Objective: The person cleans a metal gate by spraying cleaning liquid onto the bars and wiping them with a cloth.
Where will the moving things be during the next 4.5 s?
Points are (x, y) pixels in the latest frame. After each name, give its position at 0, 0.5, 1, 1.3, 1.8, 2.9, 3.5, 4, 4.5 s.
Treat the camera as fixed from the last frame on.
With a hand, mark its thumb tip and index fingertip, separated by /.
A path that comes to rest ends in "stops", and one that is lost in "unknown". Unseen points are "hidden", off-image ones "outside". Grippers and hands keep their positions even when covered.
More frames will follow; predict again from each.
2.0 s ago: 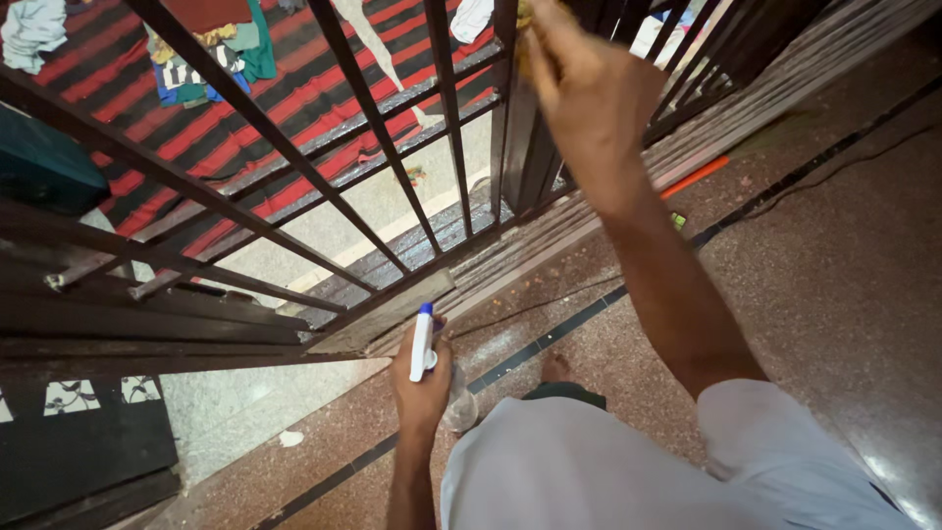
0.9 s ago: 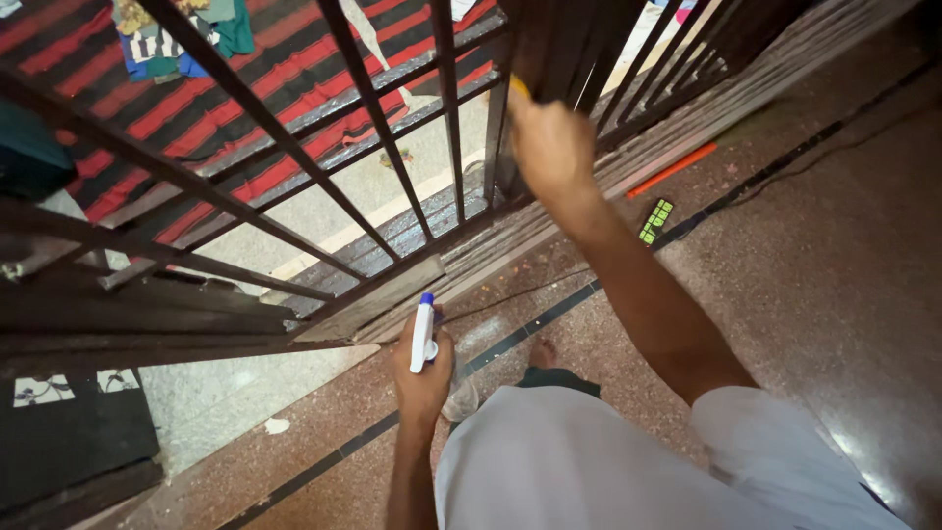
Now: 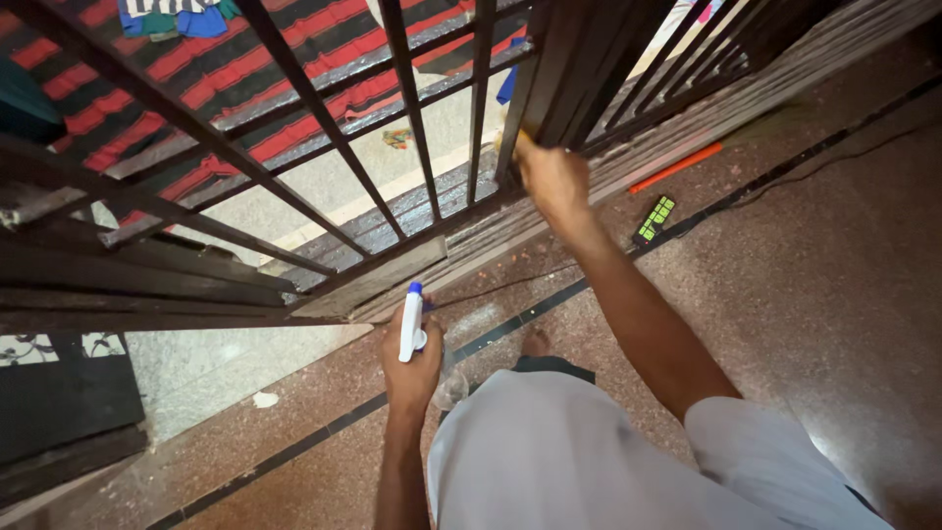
clear spray bottle with white and blue nozzle: (418, 337) (423, 339) (422, 339) (423, 334) (430, 336) (368, 317) (348, 263) (385, 333) (378, 363)
yellow cloth: (524, 140) (512, 176) (515, 197) (546, 137) (484, 196) (418, 163) (506, 223) (490, 268) (450, 255)
left hand: (433, 323)/(428, 299) (438, 325)/(430, 302) (437, 326)/(430, 302) (439, 321)/(434, 298) (447, 324)/(442, 300) (384, 297)/(378, 271) (369, 252)/(358, 220) (397, 331)/(386, 313) (390, 354)/(374, 336)
right hand: (520, 154)/(517, 149) (515, 177)/(508, 165) (529, 204)/(527, 193) (561, 144)/(567, 130) (499, 191)/(508, 182) (421, 169)/(431, 147) (523, 219)/(530, 210) (503, 265)/(507, 244) unknown

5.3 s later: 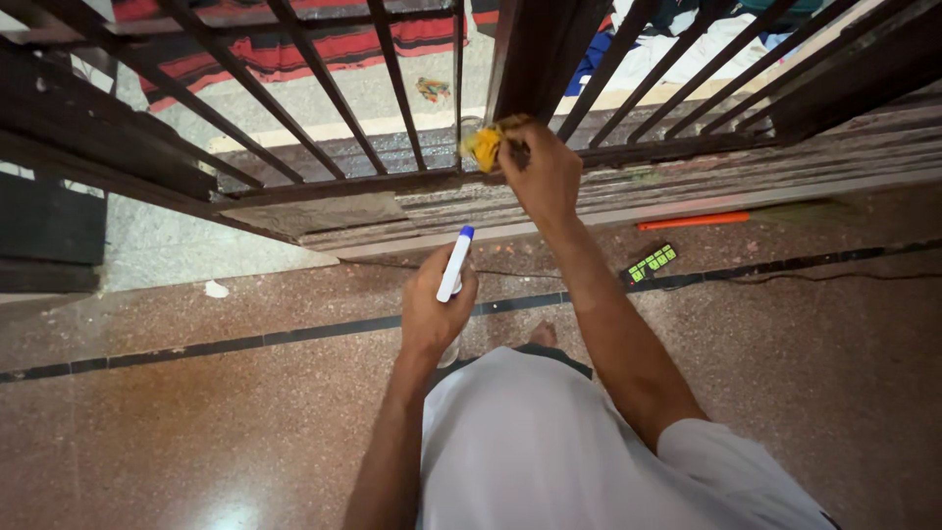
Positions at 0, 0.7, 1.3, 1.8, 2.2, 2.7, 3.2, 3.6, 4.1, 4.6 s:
clear spray bottle with white and blue nozzle: (455, 277) (449, 280) (488, 262) (486, 261) (484, 265) (479, 274) stops
yellow cloth: (487, 144) (510, 124) (546, 128) (527, 146) (521, 160) (512, 174) (541, 131) outside outside (572, 44)
left hand: (469, 270)/(462, 246) (468, 271)/(460, 243) (511, 249)/(503, 213) (511, 252)/(504, 221) (507, 256)/(503, 223) (503, 262)/(499, 233) stops
right hand: (501, 151)/(511, 139) (532, 116)/(544, 106) (553, 121)/(572, 107) (527, 142)/(543, 116) (518, 154)/(535, 140) (504, 174)/(519, 167) (538, 131)/(542, 120) (596, 28)/outside (600, 18)/outside (564, 99)/(571, 47)

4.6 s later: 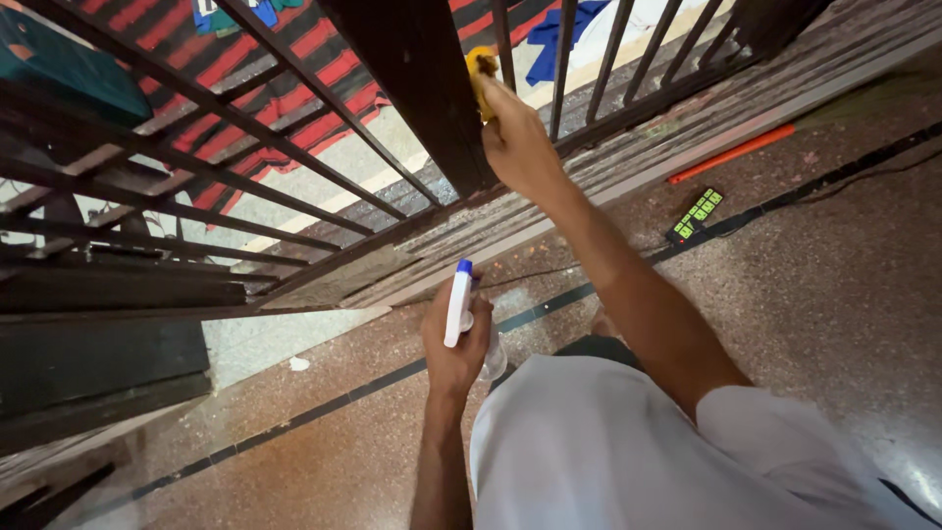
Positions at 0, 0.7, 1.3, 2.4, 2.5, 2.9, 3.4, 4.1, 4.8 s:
clear spray bottle with white and blue nozzle: (464, 317) (464, 318) (458, 323) (447, 324) (448, 324) (448, 319) (453, 309) (461, 222) (461, 274)
yellow cloth: (481, 74) (506, 158) (508, 141) outside outside (502, 8) (487, 34) (538, 158) (628, 232)
left hand: (481, 299)/(475, 274) (482, 302)/(474, 277) (474, 306)/(468, 286) (464, 307)/(457, 286) (464, 307)/(458, 286) (466, 302)/(458, 280) (473, 290)/(467, 264) (479, 207)/(472, 187) (473, 255)/(466, 249)
right hand: (495, 124)/(480, 77) (517, 186)/(506, 171) (525, 183)/(520, 176) (513, 7)/outside (506, 17)/(524, 0) outside (500, 69)/(498, 60) (536, 177)/(543, 167) (624, 242)/(624, 235)

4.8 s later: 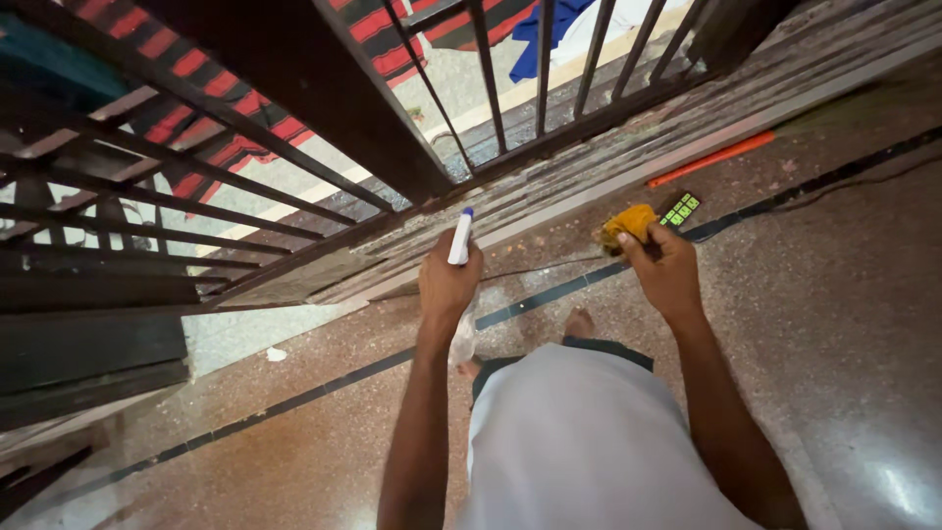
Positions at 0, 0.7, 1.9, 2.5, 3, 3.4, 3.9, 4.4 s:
clear spray bottle with white and blue nozzle: (461, 262) (447, 216) (493, 184) (527, 229) (494, 276) (488, 286) (493, 286) (495, 291)
yellow cloth: (627, 227) (630, 239) (628, 261) (635, 201) (396, 40) (461, 23) (510, 89) (496, 124)
left hand: (474, 243)/(466, 237) (459, 189)/(452, 176) (515, 172)/(507, 153) (536, 220)/(524, 200) (507, 262)/(493, 242) (500, 276)/(485, 255) (504, 278)/(488, 260) (506, 283)/(488, 263)
right hand: (623, 237)/(623, 231) (626, 252)/(625, 238) (628, 269)/(628, 253) (630, 215)/(624, 202) (414, 53)/(436, 36) (452, 58)/(474, 50) (517, 99)/(514, 96) (508, 151)/(508, 147)

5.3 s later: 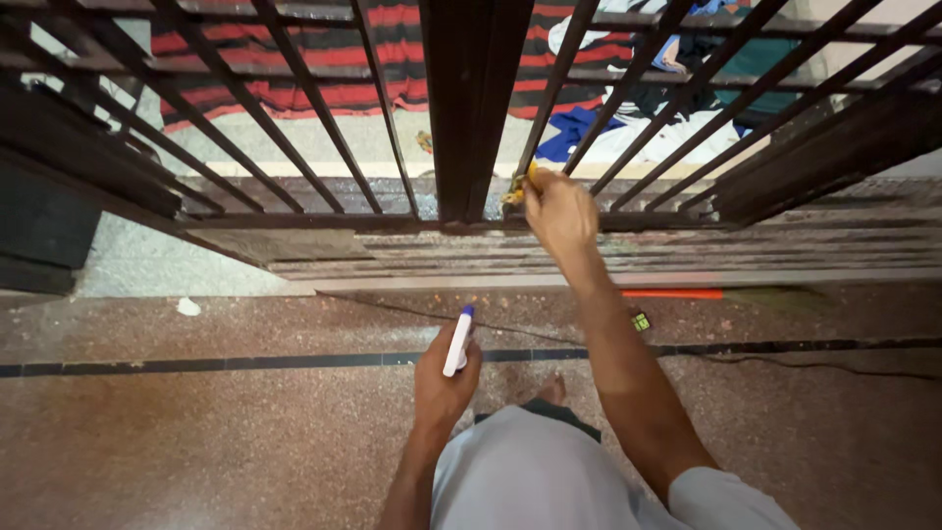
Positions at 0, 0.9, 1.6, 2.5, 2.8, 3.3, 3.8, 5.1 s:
clear spray bottle with white and blue nozzle: (458, 350) (465, 340) (460, 341) (440, 358) (433, 357) (449, 345) (449, 344) (460, 348)
yellow cloth: (523, 184) (549, 150) (564, 79) (502, 212) (500, 222) (538, 171) (560, 128) (519, 199)
left hand: (475, 345)/(469, 323) (483, 336)/(475, 311) (477, 335)/(467, 309) (454, 343)/(443, 320) (448, 343)/(439, 322) (466, 332)/(460, 310) (468, 331)/(464, 309) (479, 334)/(473, 313)
right hand: (530, 183)/(533, 183) (556, 160)/(558, 146) (559, 114)/(551, 99) (501, 224)/(498, 219) (501, 237)/(491, 229) (526, 189)/(535, 149) (546, 148)/(559, 116) (520, 207)/(517, 204)

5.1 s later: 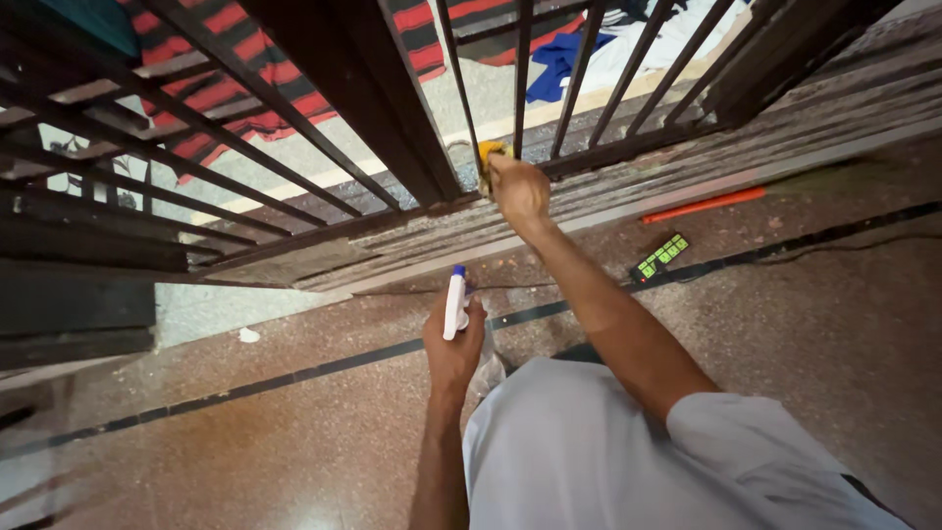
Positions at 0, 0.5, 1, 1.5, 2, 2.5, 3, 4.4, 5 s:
clear spray bottle with white and blue nozzle: (462, 319) (460, 326) (452, 328) (445, 330) (450, 331) (449, 330) (459, 324) stops
yellow cloth: (492, 158) (487, 167) (488, 166) (466, 83) (477, 36) (509, 115) (498, 165) (526, 60) (507, 9)
left hand: (477, 302)/(467, 283) (473, 310)/(463, 288) (466, 314)/(458, 294) (461, 314)/(452, 293) (465, 313)/(454, 291) (461, 313)/(451, 291) (473, 308)/(465, 291) stops
right hand: (494, 165)/(492, 163) (496, 184)/(495, 186) (496, 186)/(499, 184) (477, 102)/(480, 92) (501, 38)/(509, 11) (515, 126)/(523, 114) (508, 175)/(505, 166) (519, 75)/(524, 52) outside

